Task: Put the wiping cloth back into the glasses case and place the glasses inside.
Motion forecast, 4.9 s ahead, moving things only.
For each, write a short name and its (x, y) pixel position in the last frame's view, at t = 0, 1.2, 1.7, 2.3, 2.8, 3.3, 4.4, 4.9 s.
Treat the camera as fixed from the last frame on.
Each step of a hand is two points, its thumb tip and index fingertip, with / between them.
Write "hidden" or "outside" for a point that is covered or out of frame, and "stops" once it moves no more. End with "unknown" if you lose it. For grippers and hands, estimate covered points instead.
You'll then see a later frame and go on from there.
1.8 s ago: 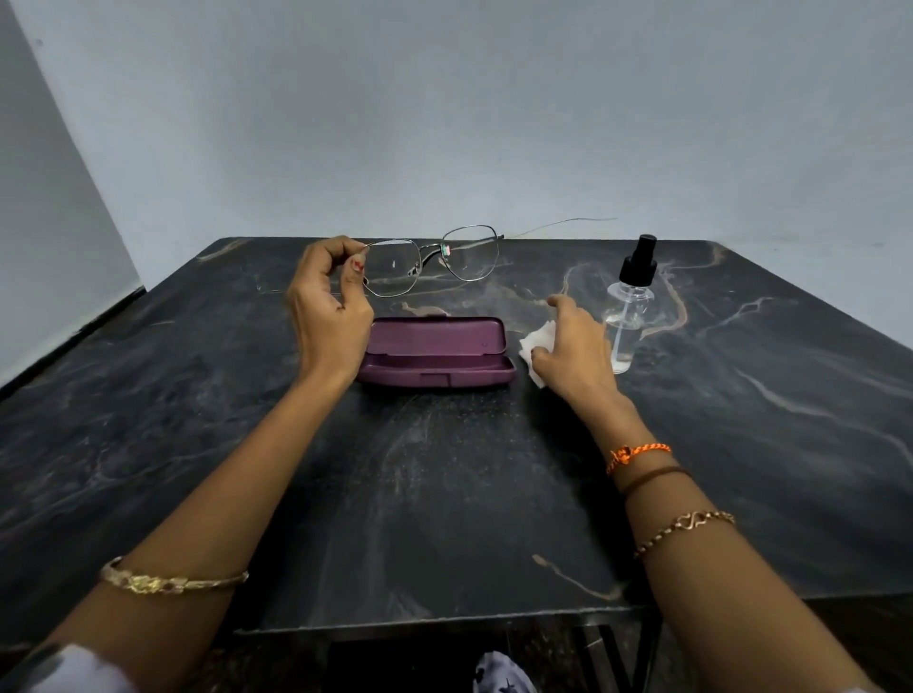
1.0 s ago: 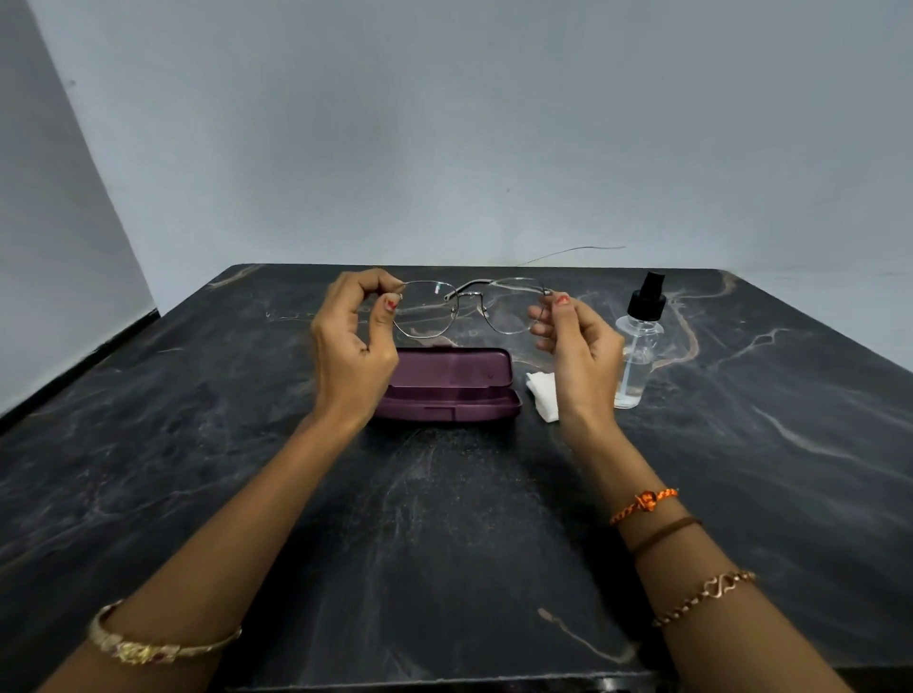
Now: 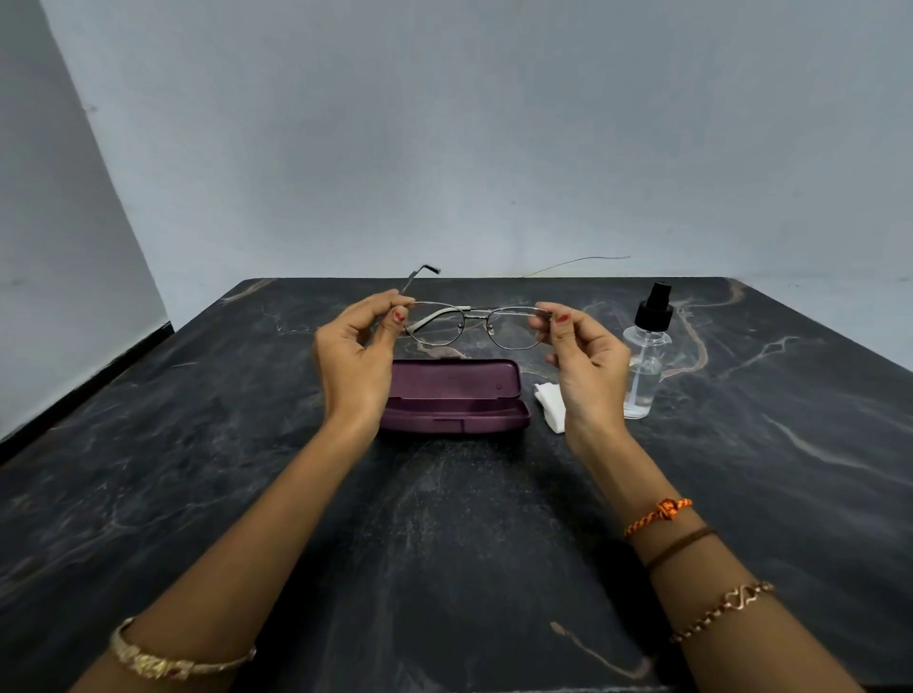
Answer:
metal-framed eyeglasses: (476, 323) (469, 338) (284, 372) (245, 433) (250, 450) (253, 453) stops
left hand: (402, 307)/(400, 280) (401, 320)/(409, 310) (244, 345)/(259, 338) (212, 428)/(226, 416) (204, 445)/(228, 427) (207, 438)/(224, 417) (364, 338)/(355, 330) (399, 351)/(384, 354)
right hand: (553, 310)/(537, 305) (543, 321)/(539, 317) (368, 343)/(363, 352) (336, 396)/(327, 400) (339, 412)/(334, 409) (342, 419)/(336, 418) (503, 305)/(496, 313) (572, 389)/(582, 395)

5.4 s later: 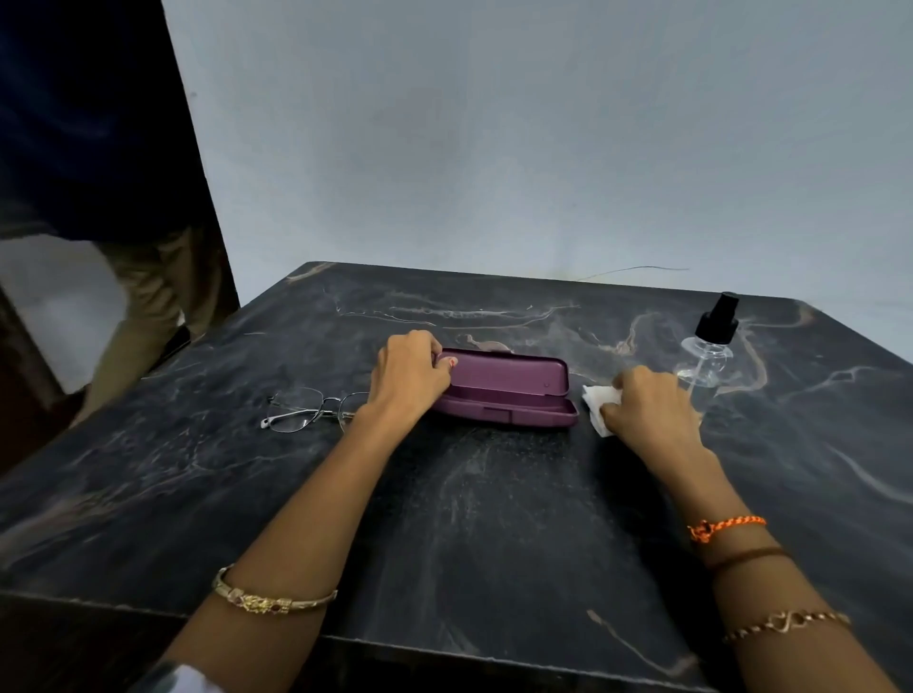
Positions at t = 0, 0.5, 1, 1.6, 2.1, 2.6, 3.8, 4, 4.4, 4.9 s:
white wiping cloth: (599, 406) (604, 406) (599, 358) (540, 360) (532, 353) (504, 372) (500, 409) stops
left hand: (453, 357)/(440, 353) (456, 360)/(444, 357) (469, 338)/(464, 325) (518, 347)/(533, 349) (507, 326)/(509, 330) (459, 357)/(450, 363) (458, 388)/(438, 390) (449, 394)/(433, 389) (441, 395)/(433, 375) (451, 381)/(440, 382)
right hand: (619, 405)/(623, 388) (622, 404)/(620, 385) (611, 355)/(610, 321) (545, 355)/(546, 321) (545, 353)/(548, 304) (561, 380)/(553, 368) (574, 401)/(542, 407) (578, 405)/(540, 407) (595, 406)/(553, 413) (593, 398)/(547, 392)

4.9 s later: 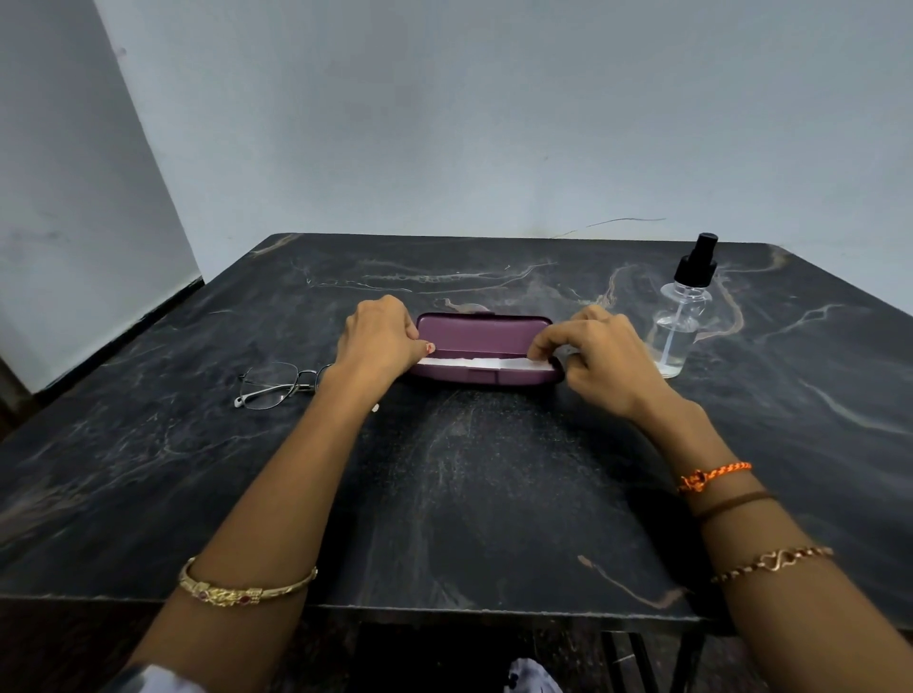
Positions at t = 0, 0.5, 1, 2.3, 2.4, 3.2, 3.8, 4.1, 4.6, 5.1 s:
metal-framed eyeglasses: (300, 386) (300, 386) (300, 386) (352, 339) (390, 332) (488, 342) (486, 360) stops
purple glasses case: (484, 350) (484, 350) (484, 350) (484, 350) (484, 350) (484, 350) (484, 350) (484, 350) (484, 350) (496, 324)
left hand: (430, 345)/(419, 347) (362, 254)/(364, 243) (240, 360)/(259, 350) (292, 343)/(300, 329) (325, 335)/(330, 327) (419, 339)/(420, 339) (422, 354)/(429, 348) (422, 350)/(420, 320) (442, 384)/(429, 315) (447, 389)/(410, 284)
right hand: (575, 351)/(528, 349) (454, 367)/(450, 345) (391, 381)/(397, 370) (439, 329)/(437, 330) (476, 318)/(472, 319) (554, 334)/(557, 343) (549, 352)/(550, 354) (548, 353)/(546, 354) (548, 354)/(552, 325) (518, 392)/(556, 272)

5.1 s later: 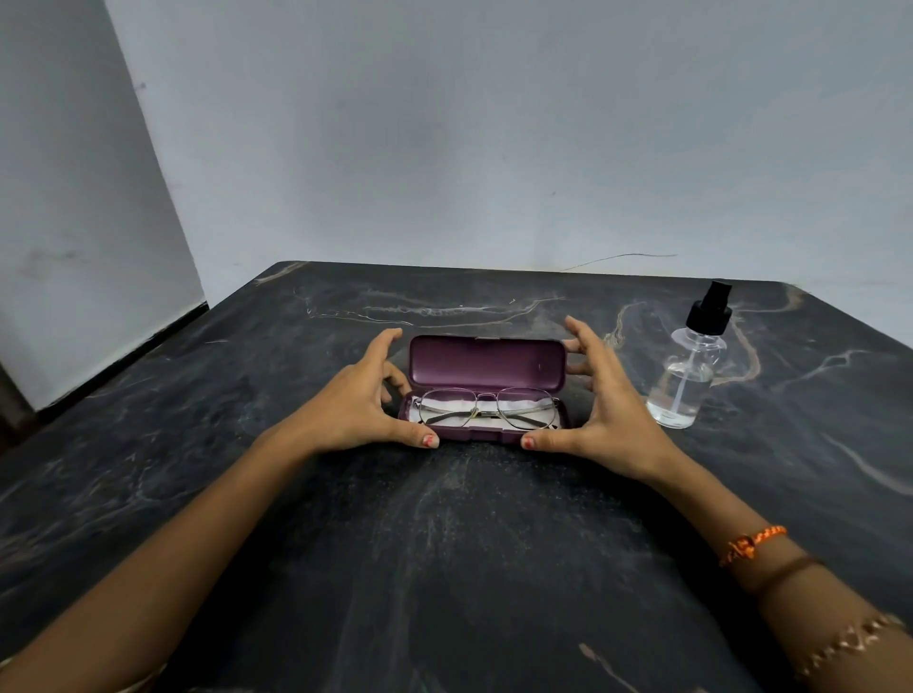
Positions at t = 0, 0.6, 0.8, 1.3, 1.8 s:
left hand: (441, 437)/(408, 321) (439, 438)/(451, 339) (446, 436)/(465, 360) (444, 434)/(457, 384) (443, 433)/(458, 391)
right hand: (518, 442)/(560, 313) (521, 446)/(515, 393) (525, 445)/(514, 393) (526, 443)/(514, 392) (531, 449)/(524, 404)

